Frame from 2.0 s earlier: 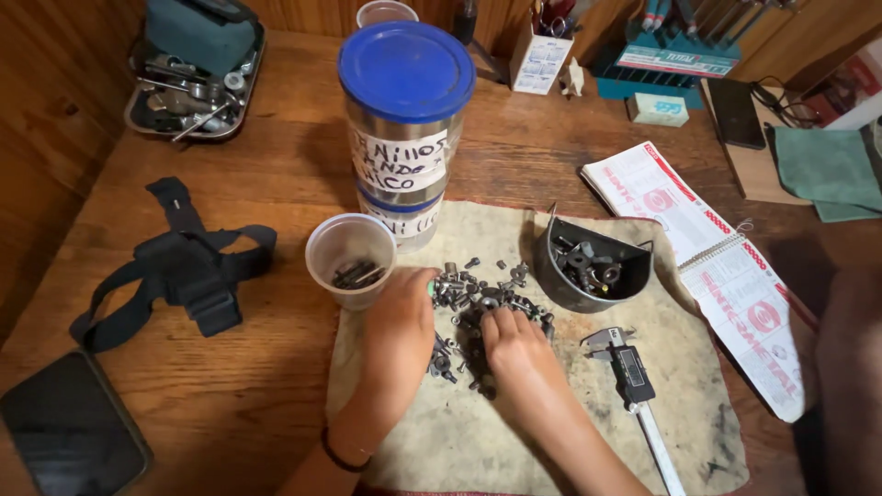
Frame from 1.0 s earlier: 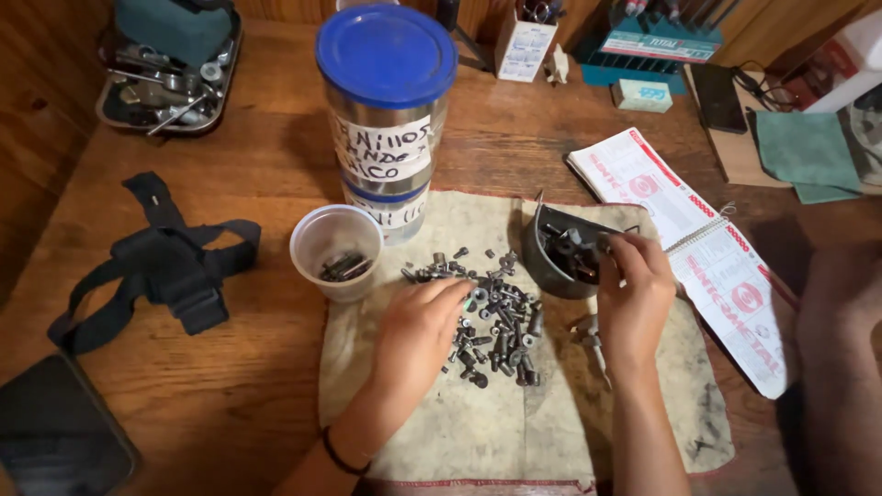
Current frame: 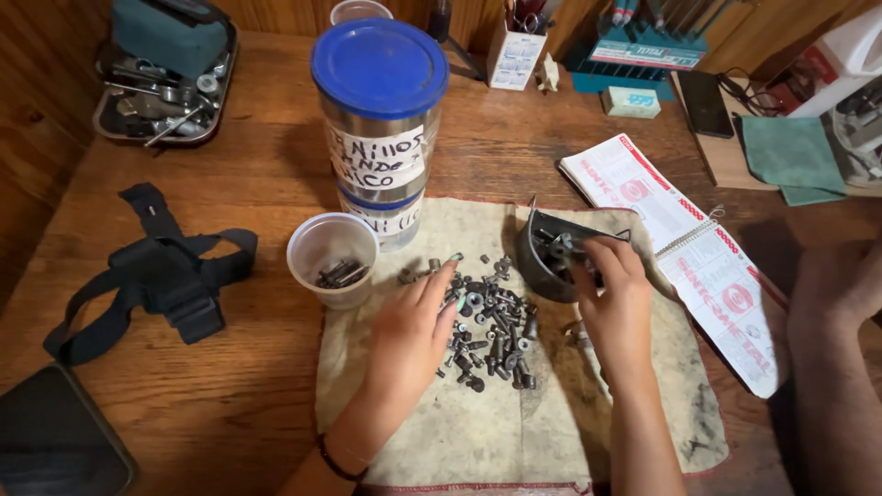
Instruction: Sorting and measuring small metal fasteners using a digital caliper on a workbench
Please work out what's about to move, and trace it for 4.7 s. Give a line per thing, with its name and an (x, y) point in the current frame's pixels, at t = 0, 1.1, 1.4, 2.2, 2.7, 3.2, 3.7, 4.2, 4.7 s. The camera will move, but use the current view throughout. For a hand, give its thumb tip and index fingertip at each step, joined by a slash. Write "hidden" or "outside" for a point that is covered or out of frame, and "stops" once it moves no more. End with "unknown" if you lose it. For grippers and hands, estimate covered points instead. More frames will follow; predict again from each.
digital caliper: (593, 353) (593, 353) (593, 353) (617, 386) (627, 390) (629, 399) (568, 400) (561, 393) (560, 396)
small silver bolt: hidden (482, 313) (475, 309) (467, 299) (488, 313) (512, 337) (513, 333) (503, 330) (499, 333)
left hand: (453, 302)/(452, 266) (477, 323)/(464, 284) (478, 317)/(482, 304) (457, 305)/(473, 287) (477, 324)/(491, 304) (500, 344)/(511, 327) (496, 345)/(512, 327) (489, 335)/(502, 319) (490, 335)/(500, 323)
right hand: (579, 266)/(583, 243) (491, 318)/(491, 324) (512, 332)/(510, 308) (596, 386)/(648, 389) (638, 415)/(646, 403) (622, 404)/(627, 415) (560, 396)/(567, 400) (557, 394)/(569, 386) (555, 392)/(575, 386)

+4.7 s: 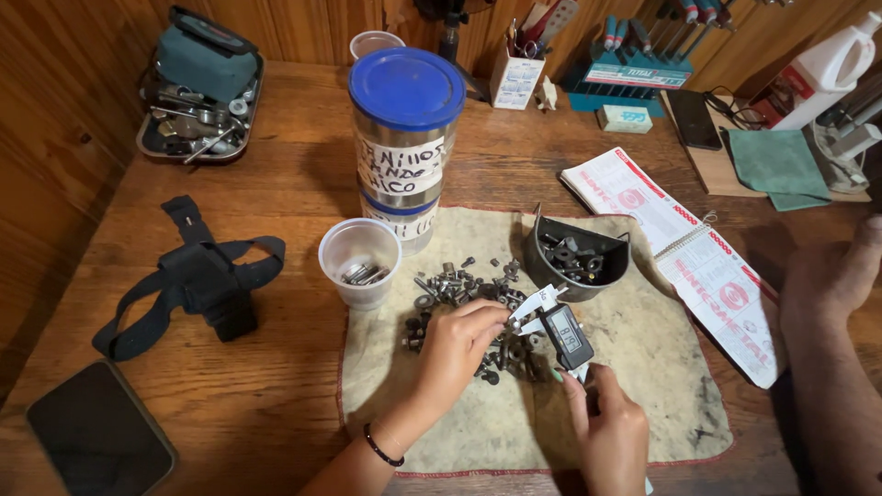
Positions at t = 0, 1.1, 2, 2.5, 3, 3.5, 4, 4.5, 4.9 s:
digital caliper: (575, 355) (582, 359) (588, 359) (587, 359) (589, 361) (591, 362) stops
small silver bolt: (513, 324) (518, 327) (524, 330) (525, 331) stops
right hand: (566, 381)/(585, 376) (577, 391)/(591, 374) (579, 390)/(597, 377) (577, 389)/(596, 382) (580, 389)/(598, 383) (580, 390)/(599, 382) (588, 391)/(608, 388) stops

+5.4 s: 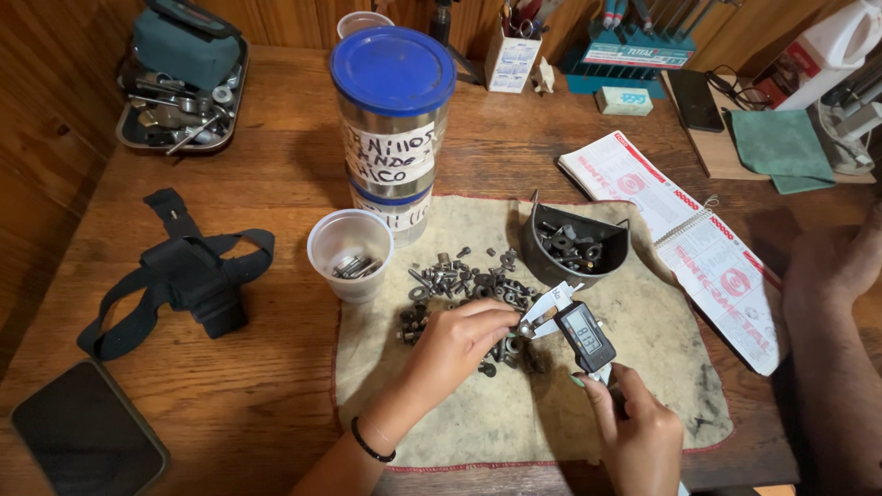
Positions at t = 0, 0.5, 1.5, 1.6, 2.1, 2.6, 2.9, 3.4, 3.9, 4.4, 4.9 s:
digital caliper: (594, 354) (608, 354) (615, 354) (615, 355) (613, 353) (613, 353) (613, 352) (612, 354) (611, 357) (618, 352) (676, 364)
left hand: (509, 331)/(521, 316) (506, 331)/(530, 315) (513, 333)/(531, 316) (511, 332)/(529, 317) (514, 334)/(530, 317) (516, 333)/(530, 319) (514, 334)/(530, 319) (514, 334)/(530, 317) (514, 334)/(529, 320) (509, 328)/(526, 310) (351, 239)/(356, 223)
right hand: (583, 384)/(607, 379) (599, 383)/(621, 374) (606, 379)/(631, 380) (604, 379)/(630, 386) (598, 382)/(633, 378) (598, 378)/(634, 379) (598, 380)/(636, 378) (601, 378)/(635, 377) (594, 387)/(629, 384) (610, 380)/(635, 380) (672, 393)/(689, 385)

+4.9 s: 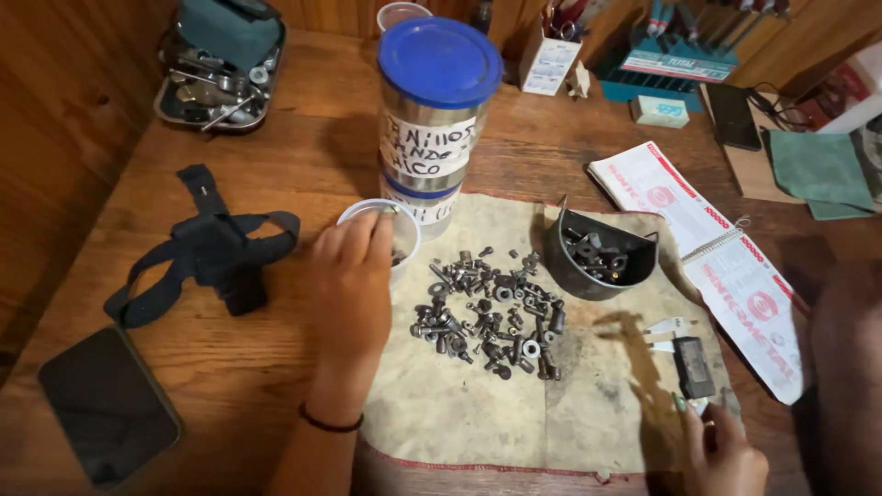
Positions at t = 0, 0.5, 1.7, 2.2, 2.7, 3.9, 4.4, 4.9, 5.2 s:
digital caliper: (696, 386) (671, 382) (659, 376) (673, 374) stops
gray metal fastener: hidden hidden (473, 287) (514, 286) (637, 238) hidden hidden hidden hidden
dark metal washer: hidden hidden hidden hidden hidden hidden (523, 296) (529, 291) (623, 249)
left hand: (383, 231)/(389, 215) (492, 331)/(511, 312) (465, 298)/(464, 298) (501, 301)/(510, 275) (473, 311)/(481, 293) (485, 279)/(483, 275) (511, 311)/(510, 284) (509, 297)/(512, 279) (520, 310)/(526, 293)
right hand: (688, 415)/(706, 408) (664, 409)/(692, 401) (675, 412)/(689, 383) (521, 303)/(519, 281) (636, 260)/(642, 237) (515, 342)/(507, 323) (529, 303)/(531, 287) (533, 299)/(545, 278) (625, 252)/(628, 233)

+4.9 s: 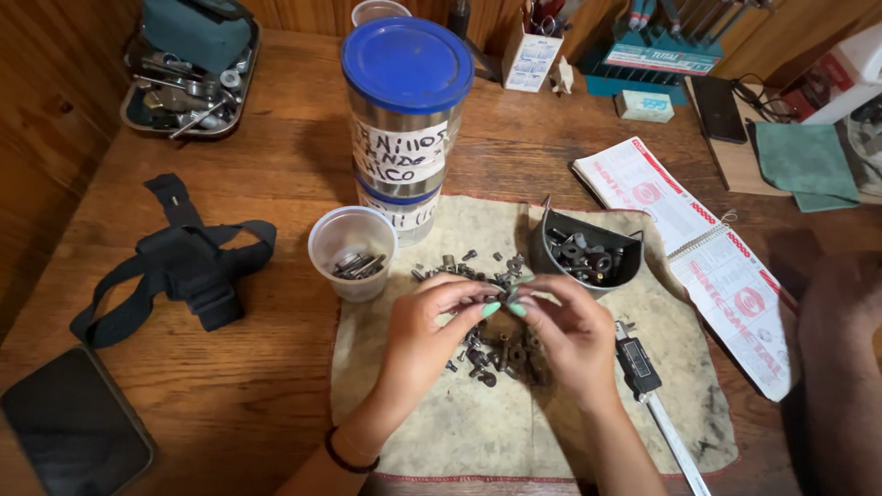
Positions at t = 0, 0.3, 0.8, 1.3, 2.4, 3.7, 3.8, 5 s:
dark metal washer: (510, 296) (605, 250) (593, 259) hidden hidden hidden hidden hidden
left hand: (489, 304)/(492, 285) (500, 317)/(506, 299) (500, 318)/(497, 261) (492, 313)/(485, 269) (424, 313)/(428, 301) (514, 335)/(508, 327) (514, 336)/(509, 328) (436, 286)/(442, 270)
right hand: (515, 304)/(526, 283) (608, 253)/(610, 234) (597, 268)/(594, 251) (617, 364)/(610, 345) (462, 337)/(462, 315) (497, 334)/(482, 324) (494, 337)/(483, 329) (495, 322)/(479, 308)

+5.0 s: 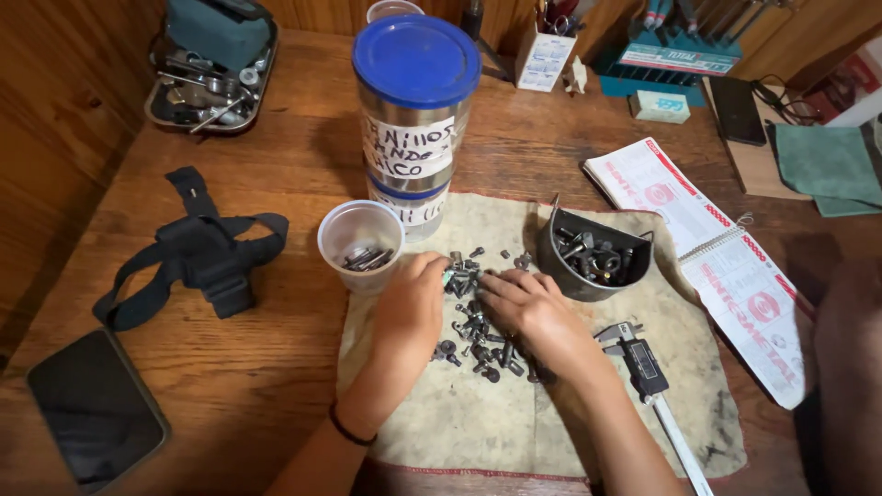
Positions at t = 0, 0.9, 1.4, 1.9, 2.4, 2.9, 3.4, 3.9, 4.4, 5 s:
dark metal fastener: hidden (516, 277) (611, 251) hidden hidden hidden hidden hidden hidden hidden
black round-headed screw: hidden hidden hidden hidden hidden (507, 291) (528, 307) (521, 288) (494, 288) (490, 279)
left hand: (442, 277)/(448, 262) (448, 284)/(460, 272) (433, 286)/(447, 270) (432, 285)/(444, 259) (439, 275)/(448, 257) (425, 283)/(435, 260) (423, 281)/(434, 266) (462, 274)/(469, 257) (497, 295)/(497, 274) (485, 283)/(483, 262)
right hand: (499, 314)/(484, 300) (533, 274)/(534, 265) (614, 248)/(608, 240) (461, 298)/(457, 276) (466, 306)/(452, 289) (509, 300)/(528, 251) (526, 310)/(566, 254) (520, 302)/(559, 235) (503, 307)/(532, 239) (598, 256)/(584, 240)

